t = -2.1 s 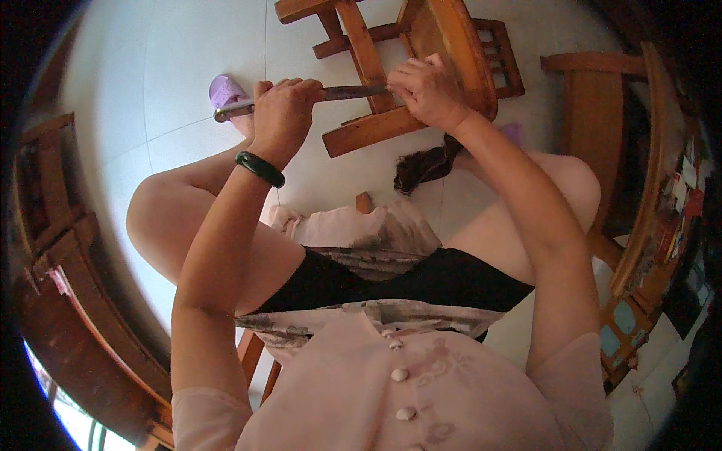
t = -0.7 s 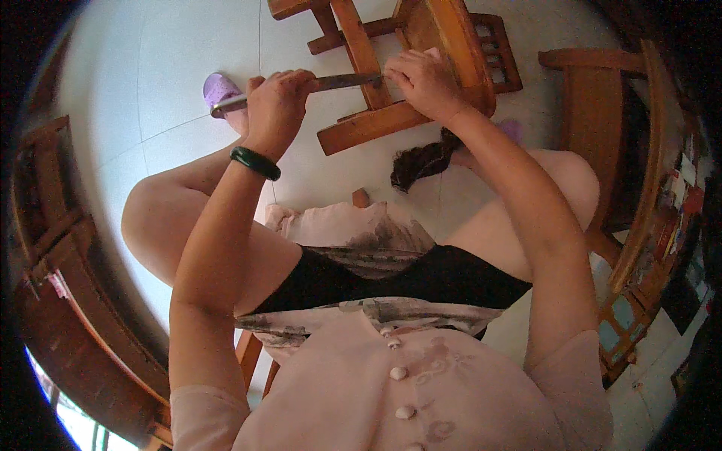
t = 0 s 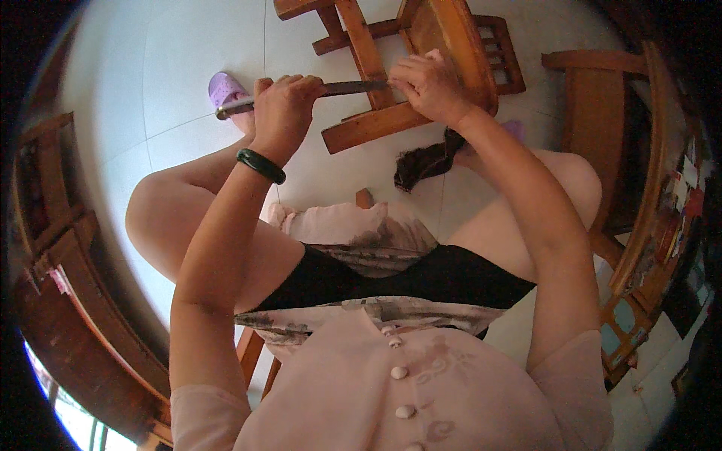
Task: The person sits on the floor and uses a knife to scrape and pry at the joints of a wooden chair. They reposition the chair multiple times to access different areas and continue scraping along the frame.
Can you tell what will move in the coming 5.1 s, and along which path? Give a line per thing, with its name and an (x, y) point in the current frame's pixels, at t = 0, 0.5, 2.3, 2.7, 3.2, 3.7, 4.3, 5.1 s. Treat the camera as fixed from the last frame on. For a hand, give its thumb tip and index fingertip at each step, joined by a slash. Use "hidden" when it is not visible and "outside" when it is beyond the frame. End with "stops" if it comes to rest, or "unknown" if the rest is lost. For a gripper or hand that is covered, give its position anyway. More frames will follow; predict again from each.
metal folding knife: (309, 92) (310, 92) (310, 93) (308, 99) (299, 55) (452, 32) (551, 71) (585, 88)
left hand: (311, 87)/(315, 90) (315, 87)/(319, 89) (320, 92)/(322, 92) (317, 96)/(316, 97) (299, 47)/(310, 53) (364, 41)/(374, 38) (353, 53)/(365, 28) (429, 15)/(421, 22)
right hand: (393, 81)/(398, 80) (394, 79)/(398, 78) (395, 80)/(397, 79) (393, 82)/(397, 83) (404, 62)/(402, 61) (444, 67)/(442, 56) (535, 60)/(533, 59) (570, 77)/(568, 65)

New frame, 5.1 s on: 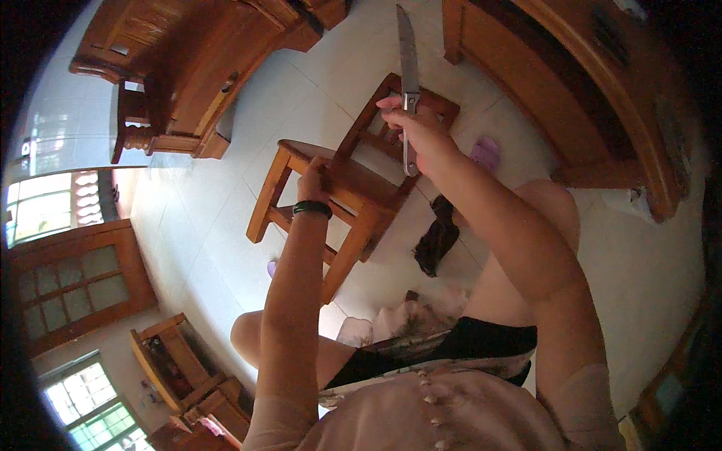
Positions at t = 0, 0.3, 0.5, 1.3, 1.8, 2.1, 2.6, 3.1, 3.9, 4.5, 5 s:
small wooden chair: (350, 175) (335, 175) (306, 176) (315, 167) (332, 164) (337, 160) (330, 183) (317, 170) (322, 170) stops
metal folding knife: (410, 96) (425, 81) (428, 56) (385, 123) (383, 117) (380, 114) (358, 124) (397, 125) (395, 128) (441, 250) (422, 227)
left hand: (321, 158)/(325, 162) (306, 163)/(310, 163) (270, 168)/(269, 166) (287, 199)/(277, 182) (321, 200)/(320, 185) (331, 199)/(332, 191) (336, 216)/(339, 216) (314, 194)/(324, 188) (317, 223)/(303, 194) (323, 215)/(305, 178) (336, 215)/(309, 178)
right hand: (386, 114)/(382, 102) (405, 96)/(402, 78) (402, 67)/(402, 46) (365, 137)/(365, 121) (364, 129)/(362, 113) (377, 137)/(370, 125) (366, 137)/(372, 128) (372, 137)/(383, 138) (374, 135)/(385, 134) (449, 267)/(448, 244) (432, 246)/(425, 221)

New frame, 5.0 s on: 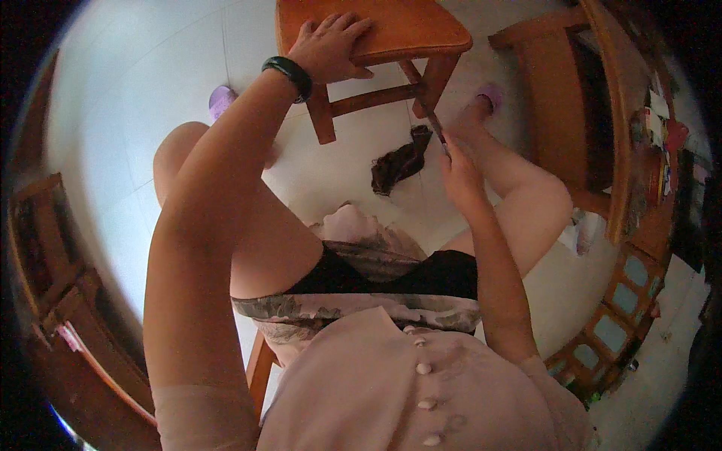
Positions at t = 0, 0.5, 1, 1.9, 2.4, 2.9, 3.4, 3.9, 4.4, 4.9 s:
small wooden chair: (375, 28) (379, 39) (380, 42) (379, 36) (379, 36) (376, 35) (377, 29) (378, 26) (370, 27) (365, 38)
metal folding knife: (440, 135) (424, 122) (425, 123) (432, 124) (434, 125) (430, 123) (436, 112) (464, 116) (479, 53) (465, 53)
left hand: (365, 72)/(370, 20) (347, 79)/(375, 35) (346, 81)/(375, 35) (345, 72)/(372, 29) (346, 75)/(375, 32) (348, 77)/(374, 31) (348, 73)/(370, 29) (347, 63)/(367, 23) (360, 76)/(351, 25) (303, 42)/(294, 46)
right hand: (441, 157)/(444, 132) (440, 147)/(435, 129) (436, 146)/(435, 127) (446, 151)/(442, 132) (446, 144)/(440, 129) (441, 147)/(439, 128) (437, 123)/(438, 115) (453, 121)/(464, 110) (457, 40)/(461, 35) (448, 37)/(453, 29)

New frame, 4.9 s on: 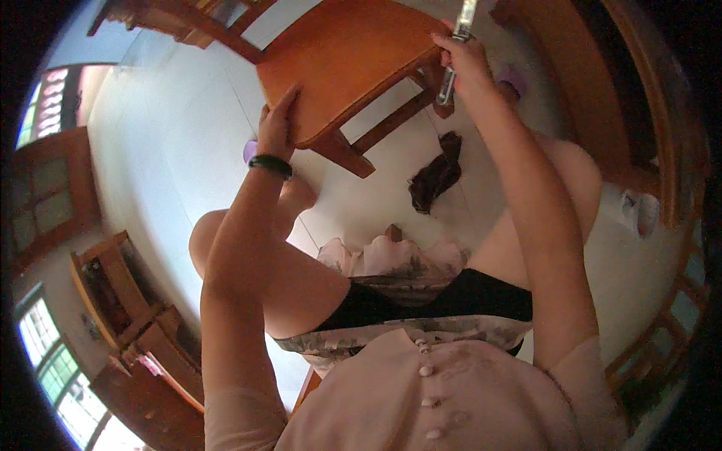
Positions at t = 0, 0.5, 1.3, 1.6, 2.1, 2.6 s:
small wooden chair: (347, 65) (284, 97) (281, 119) (274, 125) (273, 132) (273, 131)
metal folding knife: (457, 43) (369, 38) (428, 92) (407, 133) (411, 134) (393, 136)
left hand: (292, 91)/(290, 94) (269, 146)/(279, 146) (305, 156)/(280, 148) (361, 164)/(354, 134) (355, 154)/(346, 124) (356, 151)/(347, 126)
right hand: (429, 33)/(435, 20) (350, 46)/(349, 31) (420, 103)/(426, 104) (416, 145)/(419, 142) (412, 141)/(419, 138) (394, 143)/(401, 142)

